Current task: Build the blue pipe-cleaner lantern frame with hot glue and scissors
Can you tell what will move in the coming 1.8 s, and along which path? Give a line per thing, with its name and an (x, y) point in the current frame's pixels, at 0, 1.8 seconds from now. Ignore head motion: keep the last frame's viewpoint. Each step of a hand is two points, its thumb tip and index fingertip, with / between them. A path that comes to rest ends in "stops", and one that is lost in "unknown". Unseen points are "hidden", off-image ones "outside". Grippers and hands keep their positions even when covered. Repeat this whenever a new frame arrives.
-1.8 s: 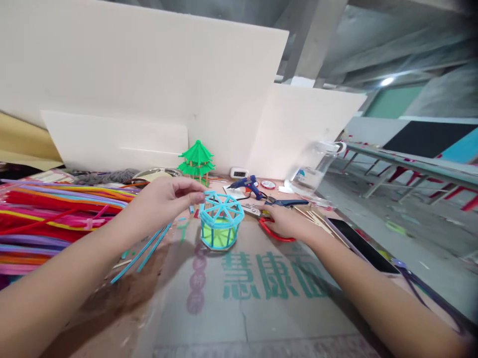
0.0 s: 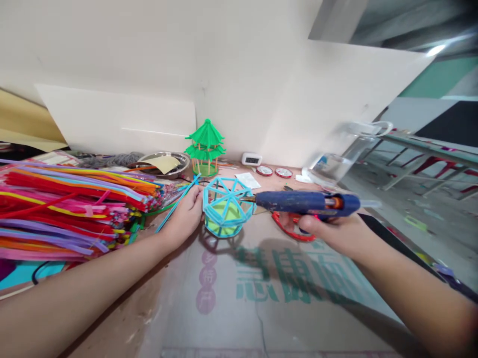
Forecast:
dark blue hot glue gun: (306, 204) (286, 223)
right hand: (290, 217)/(282, 219) (276, 241)/(285, 238)

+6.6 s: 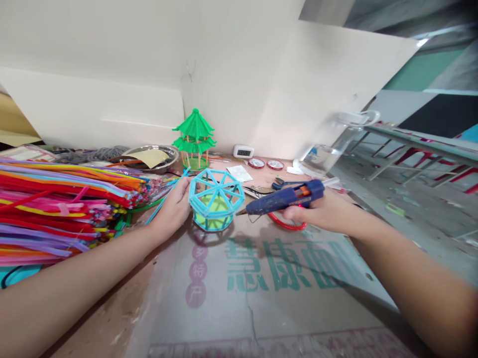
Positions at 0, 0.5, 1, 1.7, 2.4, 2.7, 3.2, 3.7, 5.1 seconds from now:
dark blue hot glue gun: (285, 199) (272, 160) (249, 167) stops
short blue pipe-cleaner piece: (186, 173) (185, 174) (186, 160) (220, 178) (224, 175) (220, 181) (217, 190) (219, 193) (213, 200)
left hand: (202, 187)/(204, 187) (211, 189)/(213, 187) (190, 165)/(188, 174) (214, 179)/(207, 189) (214, 174)/(208, 182) (225, 181)/(219, 185) (181, 156)/(186, 147) (213, 189)/(210, 192) (200, 200)/(204, 196)
right hand: (275, 212)/(279, 213) (265, 167)/(264, 171) (248, 175)/(255, 174) (230, 182)/(224, 186) (234, 180)/(232, 185) (233, 182)/(234, 187) (236, 186)/(232, 192) (229, 188)/(227, 195) (223, 194)/(224, 202)

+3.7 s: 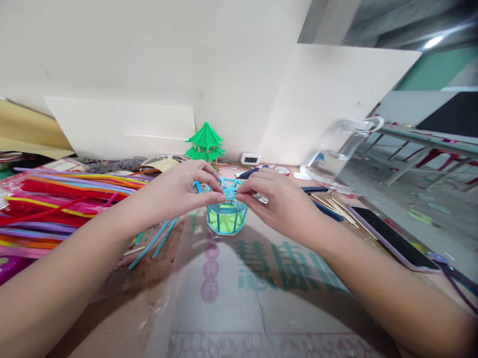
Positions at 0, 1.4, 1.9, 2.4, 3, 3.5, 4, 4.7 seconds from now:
left hand: (225, 194)/(221, 197) (213, 204)/(215, 201) (225, 195)/(225, 197) (233, 212)/(233, 208) (232, 206)/(228, 208) (234, 208)/(228, 214) (232, 208)/(228, 212) (221, 201)/(231, 211)
right hand: (238, 194)/(237, 199) (233, 199)/(234, 206) (239, 187)/(237, 187) (255, 216)/(255, 199) (248, 212)/(240, 203) stops

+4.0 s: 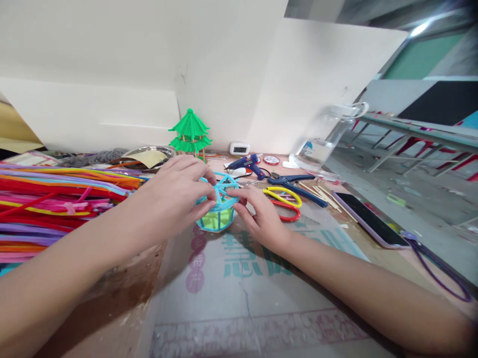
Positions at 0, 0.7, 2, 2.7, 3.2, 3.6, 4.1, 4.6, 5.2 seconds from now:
left hand: (215, 198)/(212, 203) (203, 191)/(215, 201) (209, 190)/(208, 194) (215, 198)/(210, 203) (211, 188)/(213, 185) (212, 183)/(213, 169) (214, 184)/(215, 179) (215, 198)/(212, 203) (197, 171)/(202, 169)
right hand: (232, 203)/(225, 196) (235, 204)/(227, 193) (234, 205)/(226, 193) (234, 205)/(226, 193) (237, 204)/(231, 196) (246, 204)/(233, 199) (239, 207)/(229, 196) (236, 208)/(230, 198) (238, 197)/(240, 186)

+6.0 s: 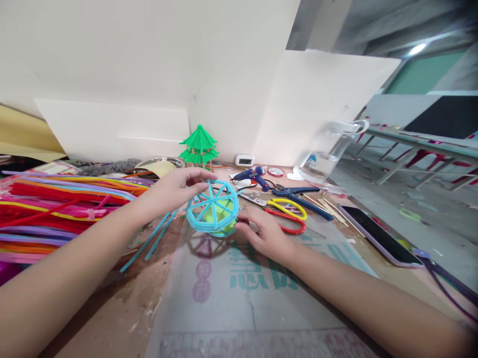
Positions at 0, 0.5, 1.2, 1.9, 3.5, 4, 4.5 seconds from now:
blue pipe-cleaner lantern frame: (214, 209) (221, 210) (223, 210) (229, 198) (220, 204) (226, 204) (224, 202)
left hand: (211, 184)/(216, 180) (213, 199)/(224, 203) (226, 204)/(218, 208) (181, 193)/(177, 199) (199, 185)/(193, 191) (224, 206)/(224, 200) (224, 206)/(219, 205)
right hand: (235, 224)/(233, 222) (238, 214)/(239, 218) (238, 215)/(238, 219) (242, 210)/(244, 216) (238, 197)/(234, 197) (254, 181)/(257, 185) (253, 184)/(259, 177)

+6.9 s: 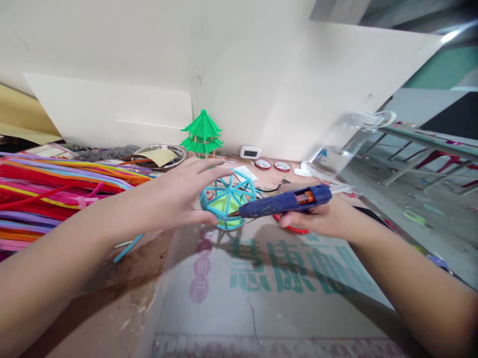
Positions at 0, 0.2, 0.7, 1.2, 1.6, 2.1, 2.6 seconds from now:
dark blue hot glue gun: (285, 202) (286, 203) (286, 203) (286, 203) (286, 203) (286, 203) (300, 189)
right hand: (273, 222)/(280, 220) (274, 224)/(281, 222) (274, 227)/(280, 222) (270, 225)/(285, 221) (269, 226)/(284, 222) (272, 227)/(283, 222) (289, 212)/(286, 203)

